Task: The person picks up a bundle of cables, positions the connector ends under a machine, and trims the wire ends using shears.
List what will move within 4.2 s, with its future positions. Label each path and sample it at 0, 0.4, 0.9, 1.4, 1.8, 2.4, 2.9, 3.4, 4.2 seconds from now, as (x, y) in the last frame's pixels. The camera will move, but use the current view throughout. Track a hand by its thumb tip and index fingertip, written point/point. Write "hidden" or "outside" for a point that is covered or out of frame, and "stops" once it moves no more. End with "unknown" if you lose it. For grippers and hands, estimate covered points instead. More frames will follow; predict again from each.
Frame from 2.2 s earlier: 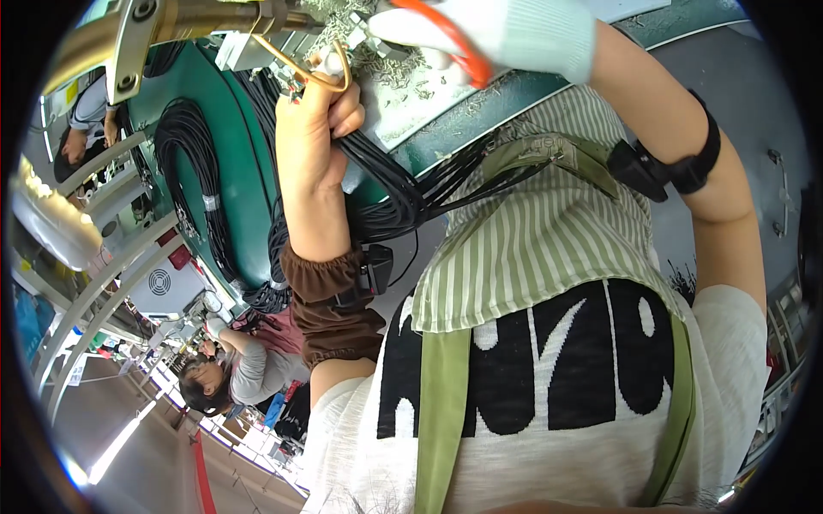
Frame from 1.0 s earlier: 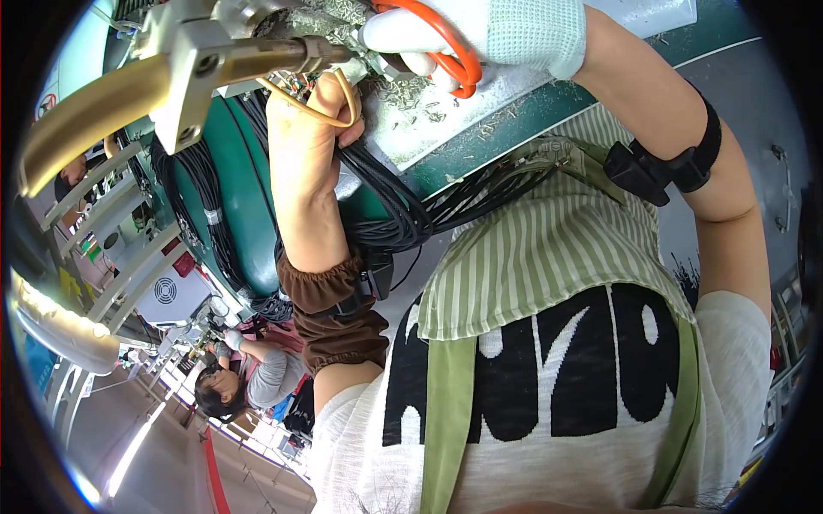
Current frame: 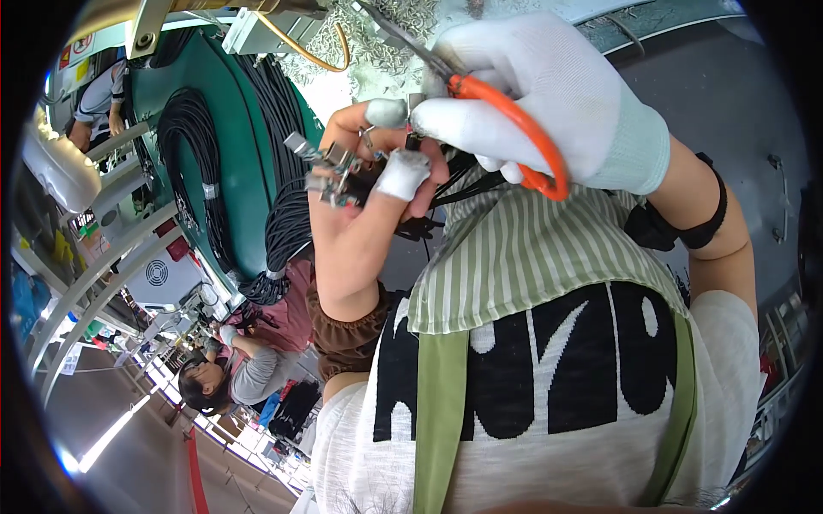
orange-handled shears: (473, 90) (479, 221) (554, 92) (557, 157) (499, 151) (508, 161) (495, 145) outside outside
bundle of black cables with metal connectors: (414, 212) (276, 233) (299, 201) (283, 267) (424, 200) (253, 227) (429, 200) (392, 170) (373, 176)
left hand: (383, 134)/(400, 99) (403, 188)/(426, 154) (461, 158)/(494, 114) (466, 236)/(498, 223) (398, 148)/(386, 114) (414, 136)/(371, 89) (409, 114)/(383, 100) (339, 13)/(345, 41) (336, 31)/(336, 57)
right hand: (436, 120)/(458, 99) (456, 193)/(444, 163) (502, 94)/(526, 134) (498, 183)/(539, 221) (469, 117)/(452, 85) (468, 157)/(483, 137) (476, 129)/(483, 118) outside (360, 7)/(407, 31)

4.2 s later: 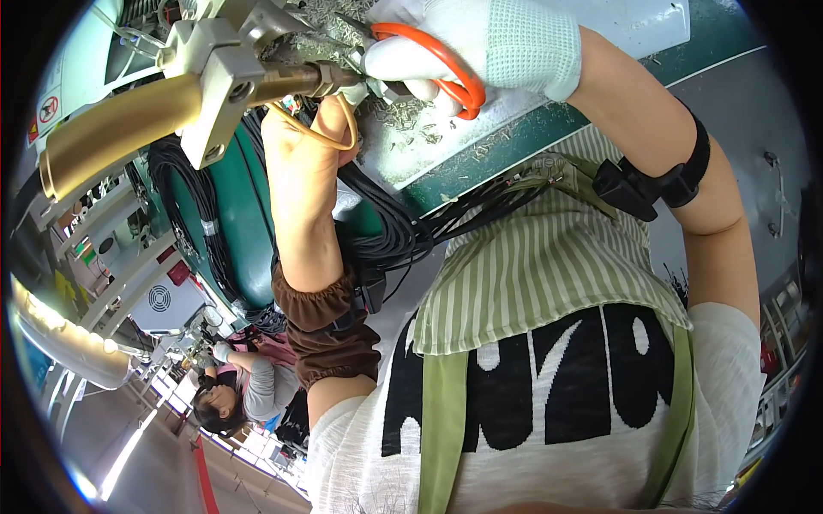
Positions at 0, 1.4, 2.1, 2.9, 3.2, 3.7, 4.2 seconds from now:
orange-handled shears: (411, 36) (508, 142) (565, 184) (493, 187) (482, 185) (509, 128) (418, 46)
bundle of black cables with metal connectors: (388, 216) (462, 224) (298, 272) (448, 227) (424, 233) (397, 232) (385, 232)
left hand: (343, 83)/(343, 104) (432, 183)/(407, 152) (453, 214)/(475, 191) (416, 163)/(375, 136) (405, 176)/(369, 142) (358, 131)/(356, 133) (355, 105)/(345, 129)
right hand: (368, 66)/(412, 85) (450, 171)/(455, 132) (499, 179)/(497, 206) (474, 179)/(472, 159) (463, 190)/(465, 174) (460, 144)/(496, 149) (366, 85)/(410, 95)

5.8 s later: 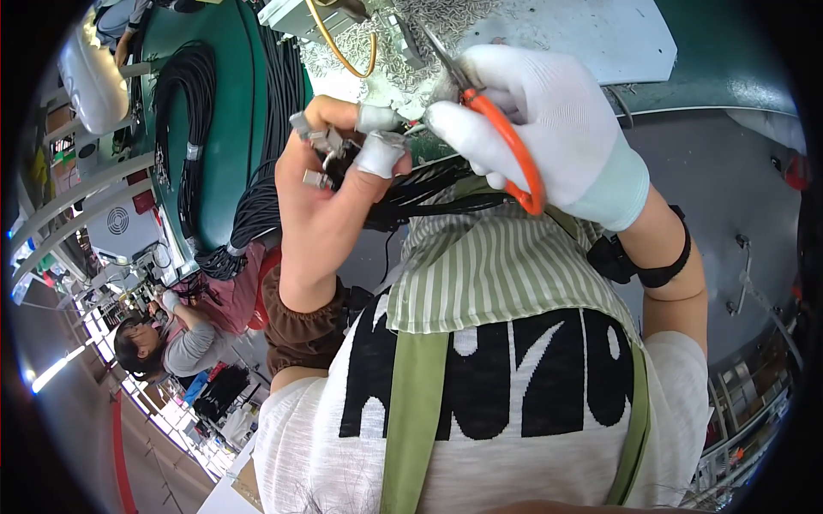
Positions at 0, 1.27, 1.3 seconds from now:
orange-handled shears: (481, 105) (481, 171) (481, 171)
bundle of black cables with metal connectors: (405, 199) (421, 190) (422, 190)
left hand: (402, 154)/(397, 120) (411, 140)/(394, 114) (410, 139)/(392, 113)
right hand: (445, 122)/(452, 117) (476, 147)/(482, 120) (478, 153)/(484, 127)

